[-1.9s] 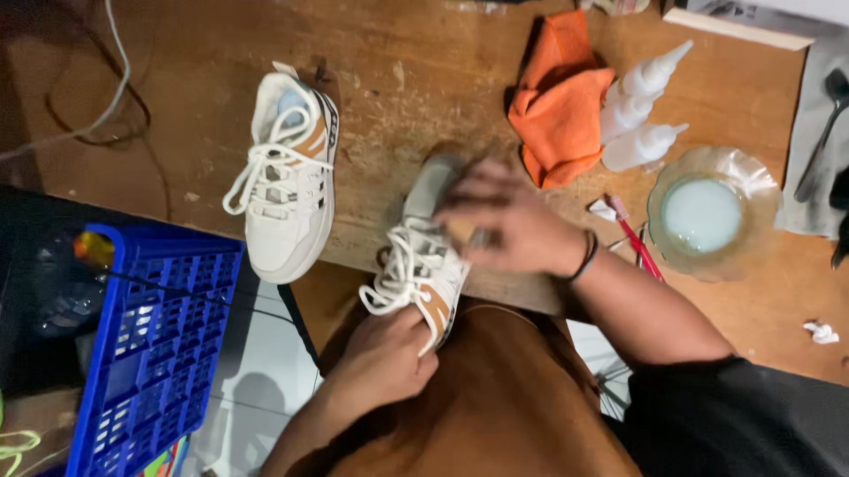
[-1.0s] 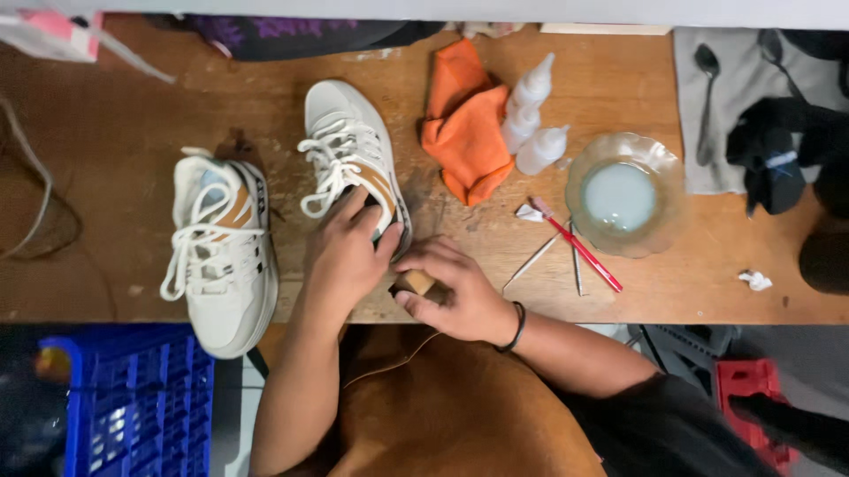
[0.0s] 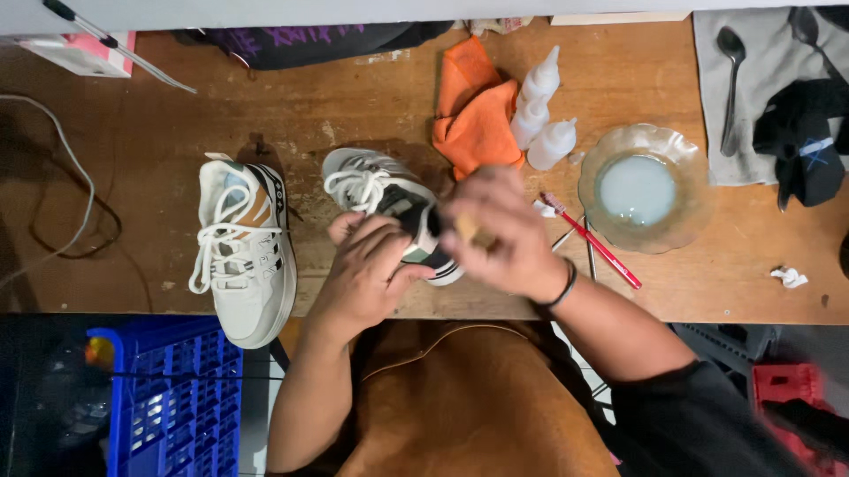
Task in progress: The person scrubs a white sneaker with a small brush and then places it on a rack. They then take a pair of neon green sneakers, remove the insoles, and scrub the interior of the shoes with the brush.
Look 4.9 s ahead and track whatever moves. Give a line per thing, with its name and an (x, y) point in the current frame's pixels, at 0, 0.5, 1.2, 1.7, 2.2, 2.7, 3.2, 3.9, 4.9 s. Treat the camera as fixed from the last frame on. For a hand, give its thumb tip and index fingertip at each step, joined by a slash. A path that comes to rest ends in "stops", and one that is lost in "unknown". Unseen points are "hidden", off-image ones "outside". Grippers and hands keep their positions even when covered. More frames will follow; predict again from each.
white sneaker with tan and black trim: (391, 209) (383, 214) (378, 209) (381, 203) (344, 166) (262, 174) stops
white sneaker with tan and black trim: (245, 249) (245, 249) (245, 249) (245, 249) (245, 249) (245, 249) (256, 252) (446, 277) (434, 279)
small wooden brush with black bristles: (464, 228) (456, 232) (428, 310) (432, 297) (459, 257) (526, 261) (661, 214) (637, 205) (535, 274)
left hand: (436, 277)/(413, 255) (431, 285)/(409, 263) (439, 291)/(411, 281) (438, 262)/(427, 253) (411, 214)/(391, 189) (253, 240)/(214, 207) (281, 253)/(246, 260) (423, 251)/(417, 256) (419, 203)/(403, 192)
right hand: (442, 247)/(443, 223) (437, 258)/(431, 232) (413, 344)/(403, 325) (425, 319)/(418, 305) (463, 279)/(454, 246) (549, 238)/(511, 254) (652, 230)/(669, 202) (630, 225)/(646, 194) (576, 240)/(508, 238)

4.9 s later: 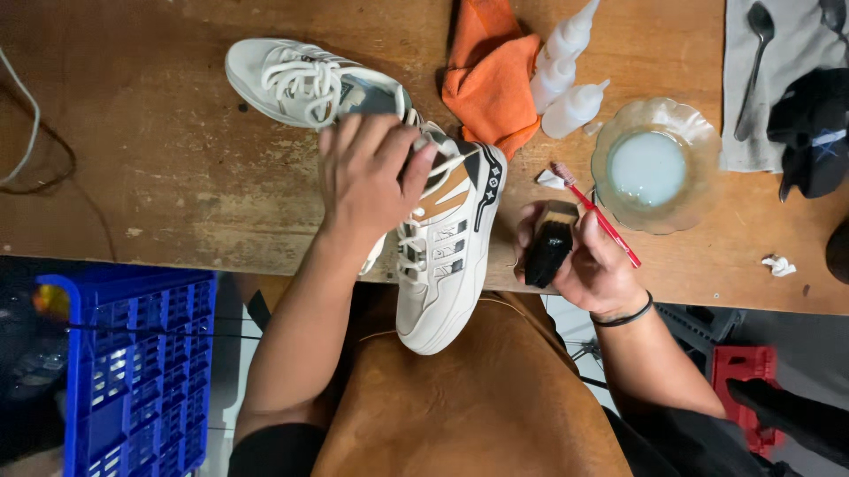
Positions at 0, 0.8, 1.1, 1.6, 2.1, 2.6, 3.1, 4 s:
white sneaker with tan and black trim: (444, 241) (442, 243) (435, 240) (428, 257) (408, 270) (412, 272) (413, 256) (411, 253)
small wooden brush with black bristles: (550, 244) (525, 250) (501, 260) (469, 307) (448, 234) (439, 267) (427, 346) (411, 329)
left hand: (436, 156)/(416, 143) (450, 200)/(442, 176) (449, 208)/(434, 188) (417, 212)/(412, 237) (397, 210)/(397, 239) (406, 207)/(405, 238) (399, 204)/(402, 233) (400, 204)/(404, 231)
right hand: (601, 210)/(524, 204) (556, 226)/(501, 233) (528, 243)/(478, 245) (458, 355)/(445, 308) (436, 254)/(428, 227) (436, 295)/(418, 274) (426, 409)/(402, 402) (420, 387)/(390, 388)

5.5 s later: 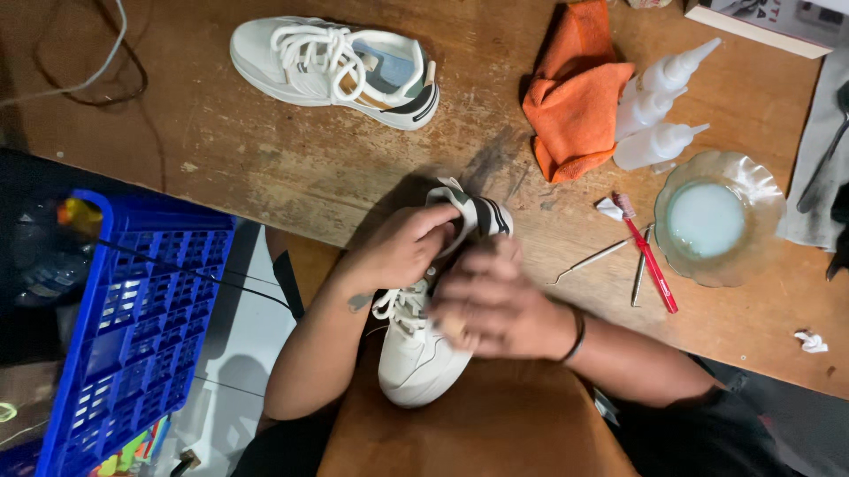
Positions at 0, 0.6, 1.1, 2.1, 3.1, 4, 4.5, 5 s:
white sneaker with tan and black trim: (435, 302) (435, 300) (414, 298) (421, 306) (493, 254) (431, 255) (461, 228) (451, 254)
small wooden brush with black bristles: (459, 313) (479, 274) (481, 259) (500, 273) (590, 293) (505, 273) (502, 345) (501, 248)
left hand: (450, 234)/(471, 234) (445, 226)/(450, 239) (457, 219)/(428, 247) (456, 249)/(445, 270) (524, 344)/(502, 295) (494, 343)/(445, 335) (470, 354)/(434, 329) (456, 363)/(437, 330)
right hand: (448, 335)/(436, 319) (461, 299)/(452, 286) (461, 295)/(453, 276) (484, 307)/(473, 284) (555, 318)/(552, 295) (504, 307)/(489, 275) (475, 386)/(465, 361) (484, 267)/(480, 247)

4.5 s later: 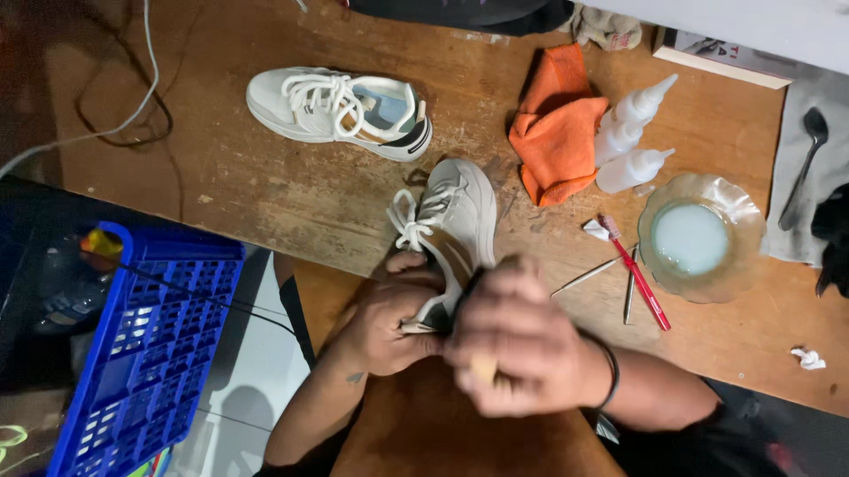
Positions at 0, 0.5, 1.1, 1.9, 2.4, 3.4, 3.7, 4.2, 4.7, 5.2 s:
white sneaker with tan and black trim: (448, 242) (443, 269) (421, 274) (424, 266) (429, 271) (416, 277) (422, 275) (411, 271) (411, 279) (419, 264)
small wooden brush with black bristles: (486, 347) (487, 261) (462, 264) (440, 313) (464, 226) (423, 270) (419, 262) (438, 280) (440, 268) (475, 202)
left hand: (457, 358)/(426, 338) (449, 373)/(431, 342) (403, 370)/(397, 342) (417, 382)/(389, 376) (420, 372)/(402, 369) (405, 369)/(373, 372) (413, 371)/(381, 376) (385, 368)/(351, 367) (402, 378)/(366, 379) (416, 373)/(405, 372)
right hand: (460, 386)/(451, 364) (472, 279)/(467, 260) (452, 286)/(437, 270) (422, 358)/(412, 342) (450, 241)/(443, 223) (415, 308)/(407, 279) (410, 297)/(401, 271) (431, 319)/(417, 310) (433, 312)/(416, 283) (461, 222)/(457, 198)

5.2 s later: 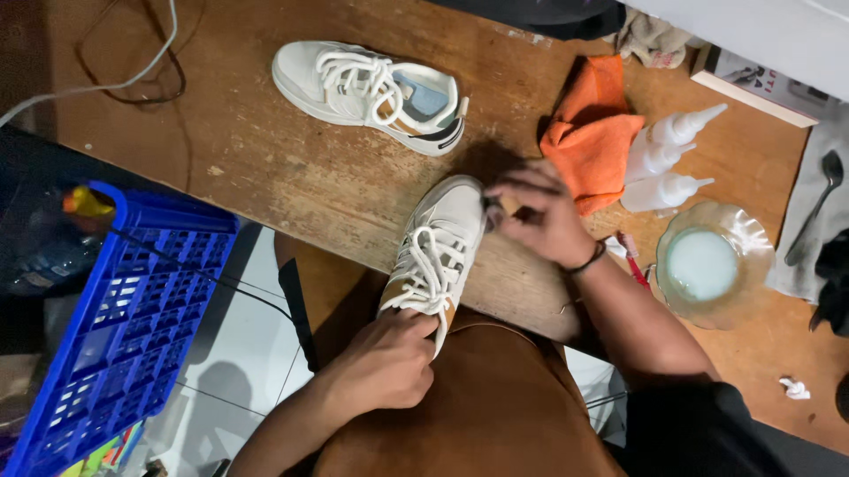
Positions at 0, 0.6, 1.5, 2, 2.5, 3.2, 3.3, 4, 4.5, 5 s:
white sneaker with tan and black trim: (371, 95) (371, 95) (371, 95) (371, 95) (371, 95) (371, 95) (371, 95) (370, 97) (391, 133) (433, 182)
white sneaker with tan and black trim: (435, 262) (440, 267) (431, 267) (407, 267) (420, 271) (402, 260) (393, 254) (353, 214) (336, 182) (360, 215)
small wooden brush with black bristles: (505, 207) (506, 186) (492, 212) (462, 233) (472, 208) (517, 178) (526, 183) (553, 206) (571, 222) (571, 222)
left hand: (424, 373)/(412, 370) (423, 375)/(410, 371) (400, 372)/(380, 368) (367, 355)/(336, 344) (360, 363)/(351, 341) (389, 360)/(374, 349) (392, 348)/(370, 343) (422, 269)/(397, 278) (427, 241)/(410, 222) (440, 299)/(439, 262)
right hand: (488, 225)/(488, 201) (479, 193)/(476, 183) (476, 230)/(473, 216) (455, 263)/(441, 261) (461, 234)/(454, 226) (501, 183)/(506, 178) (505, 196)/(519, 170) (462, 172)/(448, 131) (435, 222)/(424, 195) (445, 287)/(447, 257)

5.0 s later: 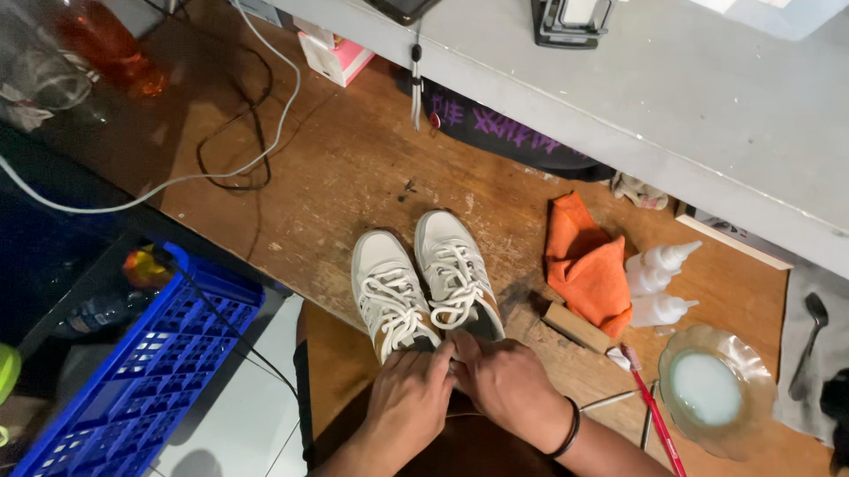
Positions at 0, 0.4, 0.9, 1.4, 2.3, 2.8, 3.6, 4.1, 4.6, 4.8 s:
white sneaker with tan and black trim: (456, 278) (455, 281) (466, 290) (472, 282) (479, 280) (472, 286) outside outside outside outside
white sneaker with tan and black trim: (391, 298) (391, 300) (391, 300) (401, 295) (418, 296) (411, 304) outside outside outside outside
left hand: (452, 386)/(455, 349) (465, 401)/(461, 354) (453, 395)/(449, 375) (472, 392)/(453, 383) (390, 345)/(381, 320) (376, 335)/(367, 312) outside outside outside outside
right hand: (458, 375)/(461, 346) (474, 396)/(457, 353) (469, 407)/(451, 343) (481, 402)/(464, 339) (430, 410)/(448, 362) (425, 387)/(458, 371) outside outside outside outside

